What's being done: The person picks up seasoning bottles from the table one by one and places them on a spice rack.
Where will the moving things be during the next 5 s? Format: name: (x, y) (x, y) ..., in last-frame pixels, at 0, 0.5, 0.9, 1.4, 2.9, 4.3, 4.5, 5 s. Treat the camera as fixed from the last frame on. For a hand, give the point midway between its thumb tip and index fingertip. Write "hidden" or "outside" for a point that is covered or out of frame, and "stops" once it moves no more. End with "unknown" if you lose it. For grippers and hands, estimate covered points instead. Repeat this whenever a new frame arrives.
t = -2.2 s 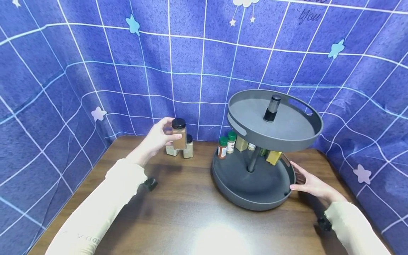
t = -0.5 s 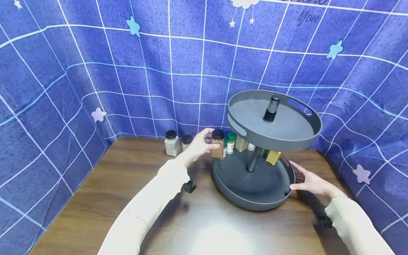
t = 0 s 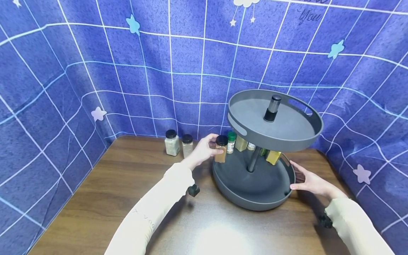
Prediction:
left hand: (217, 145) (218, 149) (217, 153) (217, 151) (195, 126) (165, 129) (166, 132) (168, 137)

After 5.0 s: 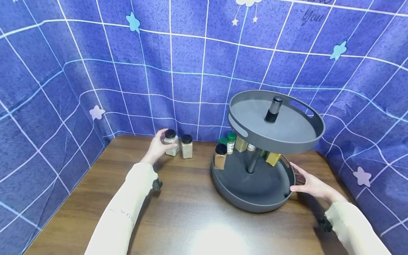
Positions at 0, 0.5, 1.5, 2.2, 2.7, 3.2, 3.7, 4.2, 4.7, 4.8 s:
white seasoning jar with black lid: (171, 143) (171, 143) (171, 143) (170, 140) (169, 136) (172, 134) (182, 132) (193, 134) (203, 139) (205, 140)
left hand: (167, 137) (168, 139) (168, 139) (168, 136) (167, 132) (169, 128) (177, 125) (187, 126) (197, 132) (200, 133)

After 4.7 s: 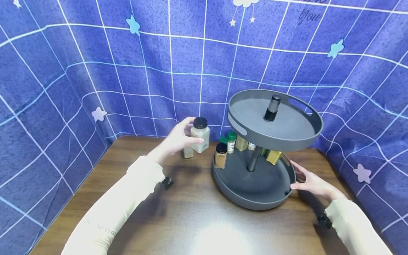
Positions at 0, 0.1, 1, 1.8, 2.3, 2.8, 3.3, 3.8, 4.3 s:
white seasoning jar with black lid: (200, 135) (202, 137) (223, 152) (227, 160) (225, 162) stops
left hand: (197, 131) (200, 132) (219, 147) (224, 158) (221, 160) (221, 164) (221, 165) (219, 163) (211, 160)

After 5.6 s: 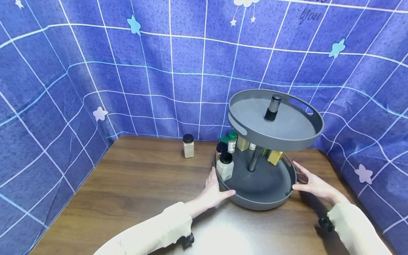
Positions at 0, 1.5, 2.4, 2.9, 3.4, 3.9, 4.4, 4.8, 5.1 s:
left hand: (219, 178) (215, 172) (213, 165) (213, 162) (212, 161) (212, 160) (210, 158) (209, 153) (207, 147)

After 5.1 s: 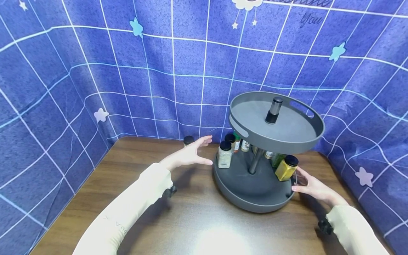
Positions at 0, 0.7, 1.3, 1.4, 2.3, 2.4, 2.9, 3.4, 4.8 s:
left hand: (208, 149) (193, 137) (186, 136) (185, 137) (186, 142) (186, 142) (186, 142) (186, 142) (190, 137)

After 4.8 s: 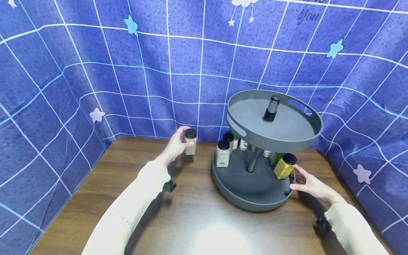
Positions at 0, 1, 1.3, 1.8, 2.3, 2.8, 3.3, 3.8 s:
small beige spice jar with black lid: (190, 142) (202, 142) (208, 145) (217, 152) (224, 159) (223, 164) stops
left hand: (188, 136) (199, 136) (205, 139) (215, 146) (222, 154) (221, 160) stops

